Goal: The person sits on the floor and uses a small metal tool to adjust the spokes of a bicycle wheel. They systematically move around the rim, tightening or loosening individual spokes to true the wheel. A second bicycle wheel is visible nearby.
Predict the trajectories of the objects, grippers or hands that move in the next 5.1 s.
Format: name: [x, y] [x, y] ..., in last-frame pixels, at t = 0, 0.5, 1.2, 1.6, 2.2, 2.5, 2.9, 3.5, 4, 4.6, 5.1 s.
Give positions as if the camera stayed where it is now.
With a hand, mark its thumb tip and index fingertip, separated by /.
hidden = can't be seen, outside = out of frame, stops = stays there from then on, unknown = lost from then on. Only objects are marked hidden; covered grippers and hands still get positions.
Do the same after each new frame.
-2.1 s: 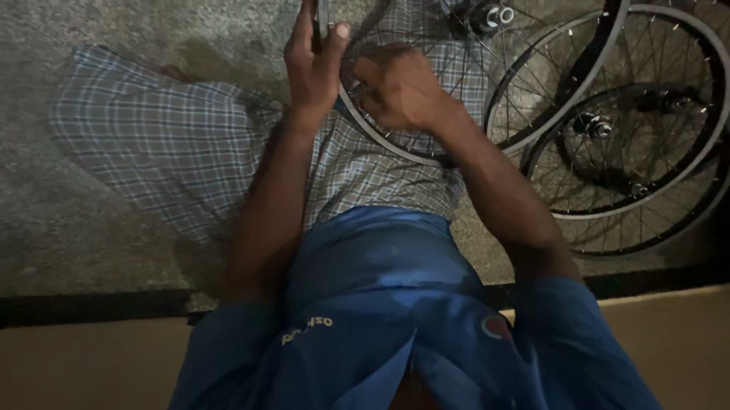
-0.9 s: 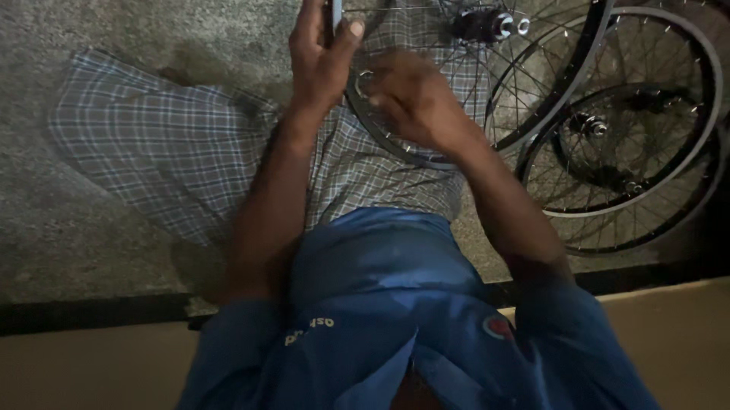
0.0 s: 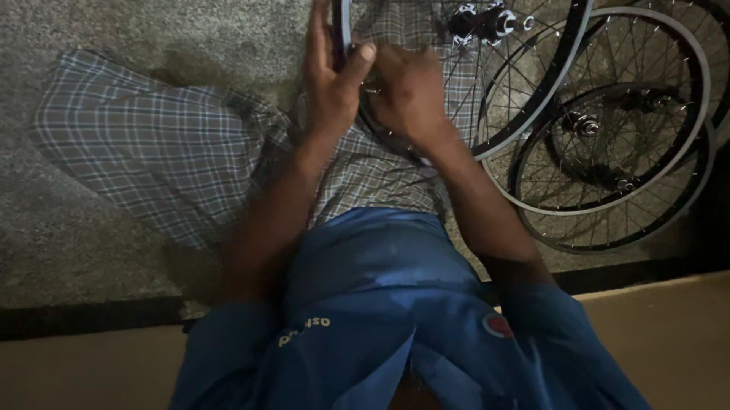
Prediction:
bicycle wheel with black and silver rim: [470, 25] [476, 33] [457, 42] [462, 20] [473, 26] [473, 28] [481, 29] [471, 36] [473, 34] stops
small round metal spoke wrench: [372, 89] [366, 73] [366, 73] [366, 73] [370, 76] [374, 89] [383, 84] [371, 94] [376, 94] [384, 90] [378, 94]
left hand: [366, 48]/outside [368, 52]/outside [363, 45]/[350, 30] [359, 44]/outside [363, 50]/outside [367, 35]/outside [378, 36]/outside [358, 43]/outside [374, 38]/[365, 2] [375, 39]/[367, 15] [373, 41]/[366, 15]
right hand: [374, 87]/[378, 70] [391, 132]/[385, 108] [383, 180]/[381, 166] [382, 135]/[383, 127] [365, 92]/[370, 69] [386, 90]/[382, 71] [395, 113]/[393, 79] [376, 99]/[382, 87] [383, 85]/[381, 72] [384, 106]/[389, 92] [385, 88]/[381, 70]

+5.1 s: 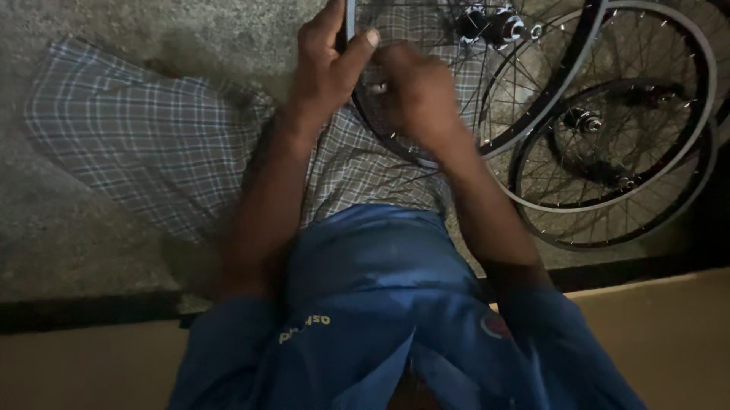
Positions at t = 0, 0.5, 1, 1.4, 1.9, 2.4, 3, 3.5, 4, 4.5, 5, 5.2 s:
bicycle wheel with black and silver rim: [481, 26] [479, 24] [478, 25] [478, 25] [477, 22] [481, 19] [498, 35] [484, 28] [482, 29] [485, 31] stops
small round metal spoke wrench: [378, 88] [374, 82] [374, 81] [371, 82] [363, 82] [360, 64] [364, 89] [358, 90] [355, 90] [366, 96] stops
left hand: [374, 31]/[367, 4] [371, 29]/outside [371, 32]/[363, 0] [368, 30]/outside [358, 32]/outside [344, 13]/outside [349, 15]/[347, 3] [345, 11]/[341, 1] [344, 10]/[338, 14] [348, 6]/[341, 21] [349, 8]/[333, 27] [346, 9]/[336, 27]
right hand: [385, 81]/[382, 62] [378, 85]/[369, 63] [375, 82]/[370, 66] [379, 101]/[379, 85] [373, 108]/[371, 84] [380, 65]/[374, 53] [367, 106]/[364, 96] [366, 93]/[364, 81] [363, 96]/[359, 83] [366, 105]/[367, 95] [370, 96]/[368, 74] [372, 109]/[364, 83]

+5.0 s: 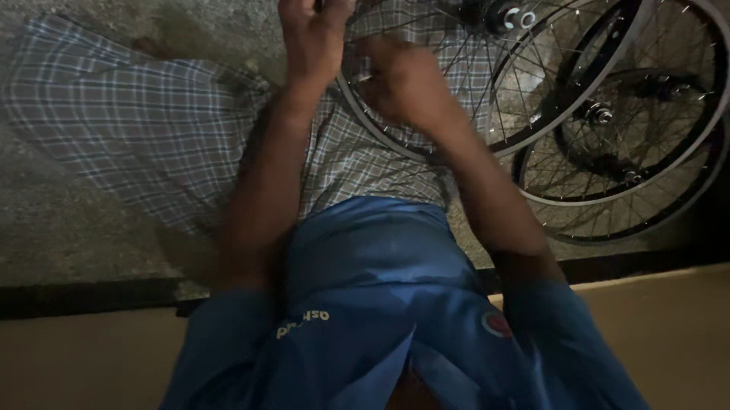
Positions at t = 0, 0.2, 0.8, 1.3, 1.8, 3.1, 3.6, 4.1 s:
left hand: outside/[329, 10] outside/[333, 9] outside/[343, 5] outside/[343, 3] outside/[345, 3] outside [349, 9]/outside outside
right hand: [368, 84]/[366, 61] [370, 97]/[362, 70] [382, 100]/[364, 66] [369, 84]/[359, 62] [368, 76]/[364, 60] [369, 97]/[374, 84] [389, 74]/[384, 60] [369, 86]/[363, 73]

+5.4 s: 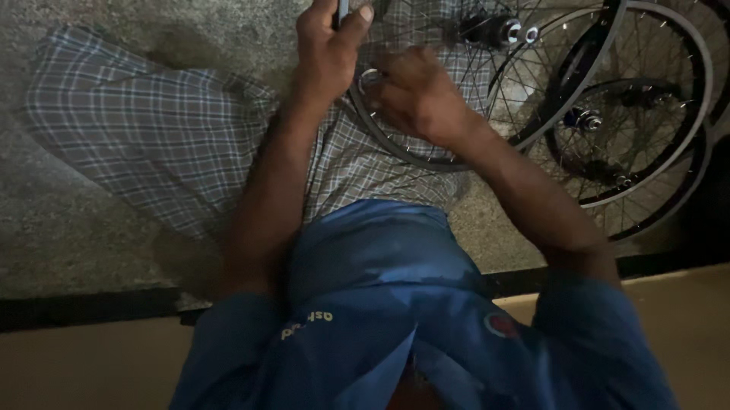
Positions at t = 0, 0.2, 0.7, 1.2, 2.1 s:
left hand: [369, 11]/[365, 14] [374, 10]/outside [379, 11]/[363, 11] outside/[357, 16] outside
right hand: [383, 105]/[377, 91] [380, 78]/[376, 65] [391, 90]/[379, 69] [381, 104]/[382, 83] [379, 100]/[366, 55]

